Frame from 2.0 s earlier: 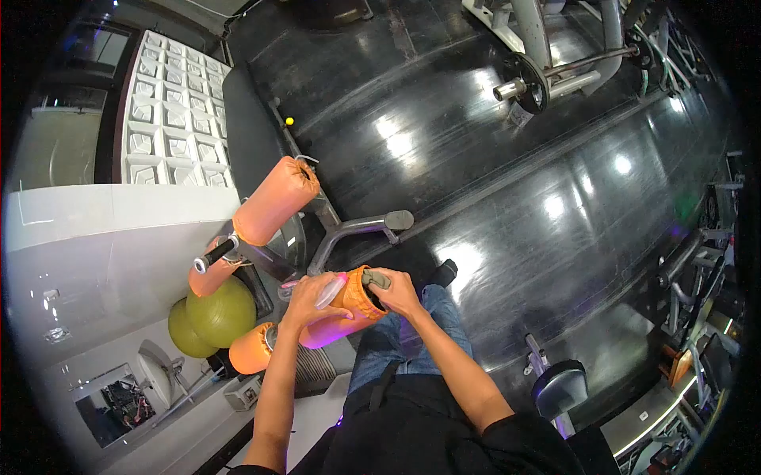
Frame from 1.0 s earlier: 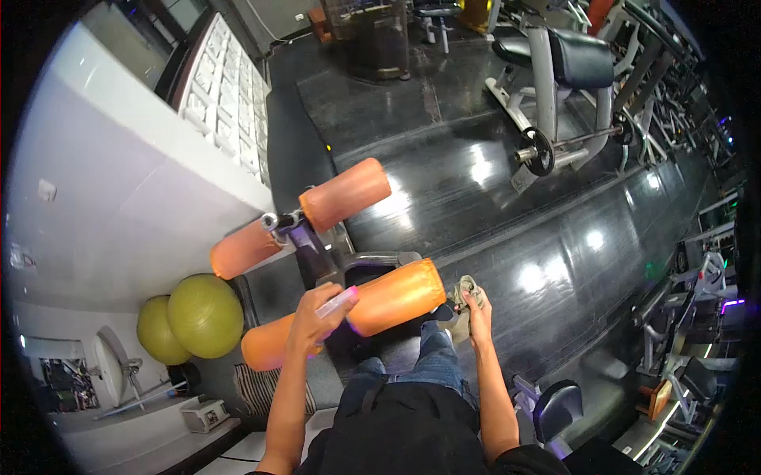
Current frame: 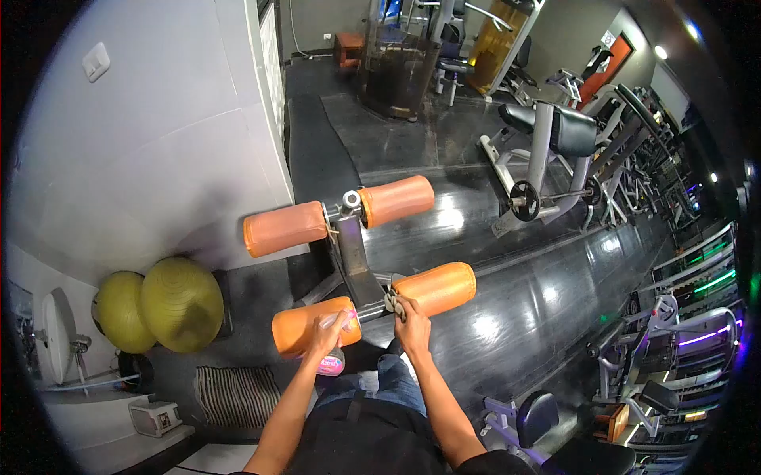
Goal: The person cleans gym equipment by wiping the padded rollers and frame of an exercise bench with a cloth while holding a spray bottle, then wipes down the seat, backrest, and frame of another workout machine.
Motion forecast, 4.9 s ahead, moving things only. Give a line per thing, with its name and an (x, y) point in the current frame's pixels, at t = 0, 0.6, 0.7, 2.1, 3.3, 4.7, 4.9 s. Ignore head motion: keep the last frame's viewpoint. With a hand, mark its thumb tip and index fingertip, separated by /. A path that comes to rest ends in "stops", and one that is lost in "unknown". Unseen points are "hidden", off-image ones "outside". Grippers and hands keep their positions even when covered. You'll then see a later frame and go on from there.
clear spray bottle with pink nozzle: (333, 347) (332, 350) (332, 350) (333, 349) (333, 347) (312, 322) (313, 323)
olive-gray cleaning cloth: (395, 304) (385, 300) (373, 306) (367, 345) (370, 302) (356, 289) (371, 301)
left hand: (346, 306)/(350, 322) (346, 313)/(350, 327) (346, 314)/(349, 328) (346, 311)/(351, 322) (346, 310)/(351, 323) (331, 274)/(337, 297) (331, 275)/(335, 296)
right hand: (398, 313)/(399, 297) (383, 309)/(384, 294) (376, 312)/(375, 296) (366, 327)/(365, 330) (374, 301)/(368, 296) (362, 291)/(360, 281) (375, 302)/(377, 294)

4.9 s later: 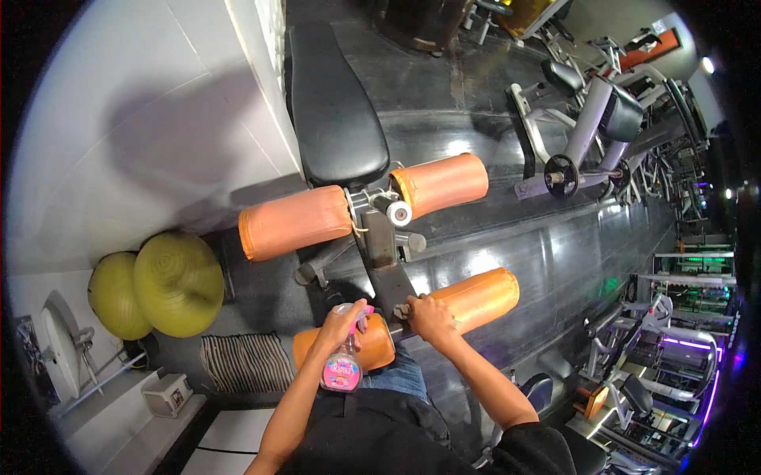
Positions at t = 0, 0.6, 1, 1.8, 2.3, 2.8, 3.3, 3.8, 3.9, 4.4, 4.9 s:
clear spray bottle with pink nozzle: (344, 356) (343, 354) (342, 353) (326, 266) (318, 239) stops
olive-gray cleaning cloth: (403, 311) (441, 315) (412, 287) (384, 267) (373, 286) (377, 287) (408, 259) (405, 247) (403, 253) (388, 261) (379, 257)
left hand: (362, 297)/(367, 317) (362, 295)/(364, 319) (367, 295)/(368, 318) (358, 225)/(358, 239) (346, 206)/(342, 224) stops
right hand: (409, 313)/(410, 302) (413, 298)/(413, 297) (413, 278)/(417, 275) (390, 269)/(386, 260) (370, 279)/(371, 278) (381, 291)/(385, 280) (406, 263)/(414, 256) (401, 251)/(410, 247) (399, 256)/(408, 252) (395, 269)/(397, 252) (382, 265)/(381, 250)

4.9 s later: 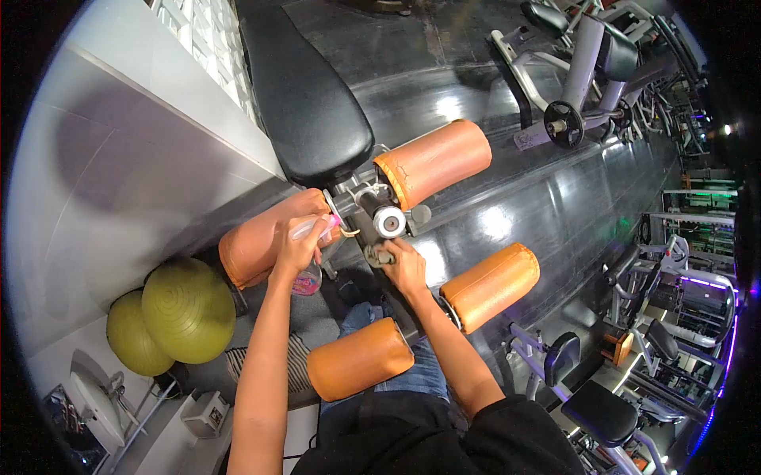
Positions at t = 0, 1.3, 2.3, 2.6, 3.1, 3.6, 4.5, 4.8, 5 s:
olive-gray cleaning cloth: (379, 254) (383, 237) (393, 218) (395, 229) (378, 186) (401, 164) (348, 176) (336, 187) (341, 181)
right hand: (385, 262)/(381, 247) (376, 239)/(387, 229) (385, 215)/(395, 211) (385, 226)/(397, 218) (388, 191)/(382, 170) (364, 162)/(363, 161) (354, 172)/(355, 163) (343, 202)/(342, 182) (344, 188)/(339, 171)

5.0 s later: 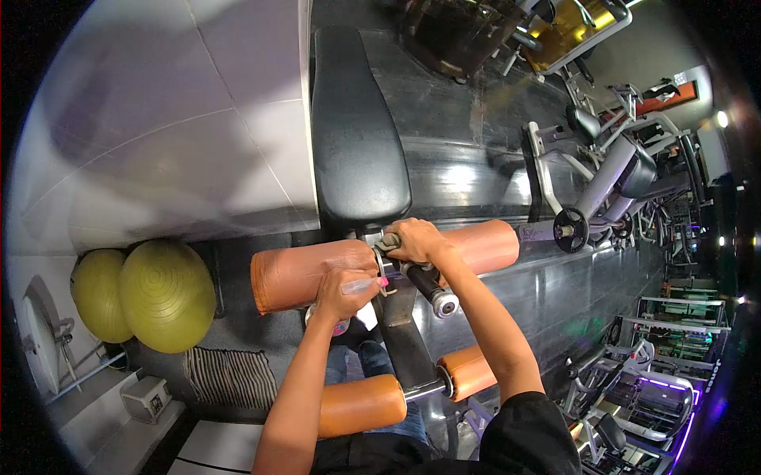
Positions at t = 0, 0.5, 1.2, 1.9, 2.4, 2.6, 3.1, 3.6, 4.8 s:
clear spray bottle with pink nozzle: (340, 309) (340, 308) (341, 307) (344, 311) (344, 312) (344, 311) (343, 311) (344, 315) (359, 399)
olive-gray cleaning cloth: (389, 243) (394, 267) (415, 255) (400, 302) (396, 299) (413, 324) (447, 296) (436, 343) (448, 307)
left hand: (381, 281)/(372, 288) (381, 276)/(375, 283) (378, 275)/(372, 284) (382, 275)/(373, 288) (380, 274)/(375, 284) (377, 272)/(378, 282) (379, 274)/(380, 282) (380, 277)/(376, 289) (393, 363)/(392, 369)
right hand: (391, 251)/(389, 233) (400, 274)/(394, 260) (421, 261)/(419, 247) (438, 279)/(417, 271) (421, 271)/(400, 267) (436, 302)/(421, 298) (459, 301)/(437, 281) (445, 340)/(443, 320) (450, 311)/(461, 286)

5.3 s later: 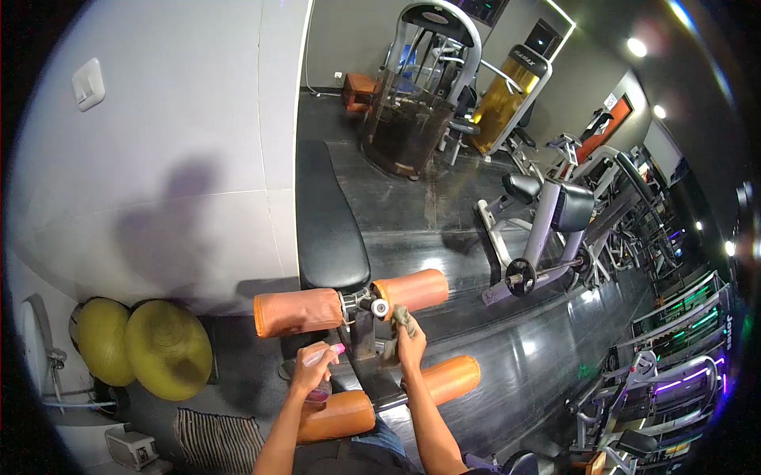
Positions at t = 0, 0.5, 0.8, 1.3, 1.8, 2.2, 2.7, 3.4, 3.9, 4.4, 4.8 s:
clear spray bottle with pink nozzle: (317, 379) (316, 381) (305, 382) (295, 374) (299, 375) (303, 386) (362, 415) outside (492, 453) (520, 436) (534, 456)
olive-gray cleaning cloth: (401, 323) (361, 338) (353, 332) (343, 321) (343, 325) (368, 345) (432, 416) outside (502, 469) (524, 461) outside
left hand: (334, 346)/(337, 356) (329, 349)/(331, 362) (314, 348)/(318, 362) (302, 343)/(306, 356) (310, 343)/(314, 355) (316, 353)/(319, 367) (387, 386)/(386, 394) (477, 459)/(467, 463) (514, 439)/(505, 445) (537, 425)/(527, 432) (546, 445)/(538, 452)
right hand: (401, 323)/(401, 311) (363, 328)/(356, 328) (363, 308)/(355, 308) (356, 296)/(346, 300) (356, 303)/(348, 302) (383, 327)/(372, 325) (444, 402)/(433, 397) outside/(481, 471) (509, 464)/(506, 454) (530, 449)/(525, 452) (529, 467)/(528, 467)

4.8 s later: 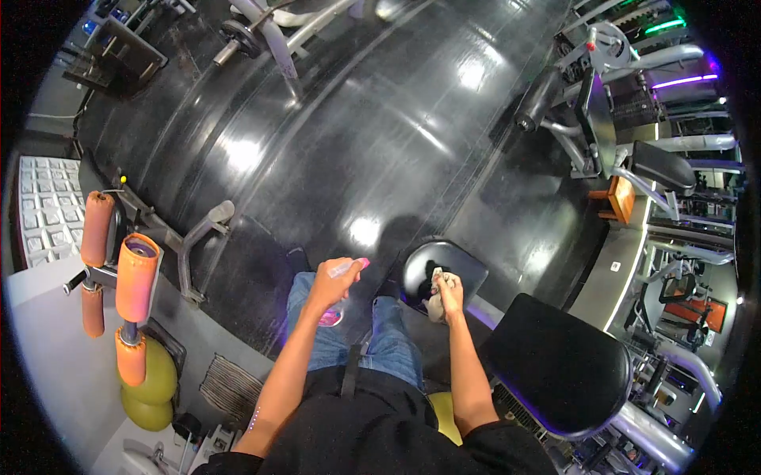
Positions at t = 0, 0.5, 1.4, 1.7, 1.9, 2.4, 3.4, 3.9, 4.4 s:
clear spray bottle with pink nozzle: (334, 297) (415, 290) (414, 297) stops
olive-gray cleaning cloth: (436, 294) (454, 290) (448, 246) (431, 242) (441, 242) (414, 239) (432, 232) (452, 244) (474, 266)
left hand: (365, 259)/(357, 279) (422, 252)/(420, 270) (428, 262)/(431, 272) (428, 261)/(431, 275) (426, 259)/(430, 275) stops
right hand: (436, 274)/(441, 270) (454, 274)/(451, 277) (445, 256)/(445, 243) (431, 254)/(425, 242) (443, 252)/(438, 243) (413, 240)/(415, 232) (429, 234)/(435, 229) (447, 244)/(451, 238) (467, 265)/(472, 260)

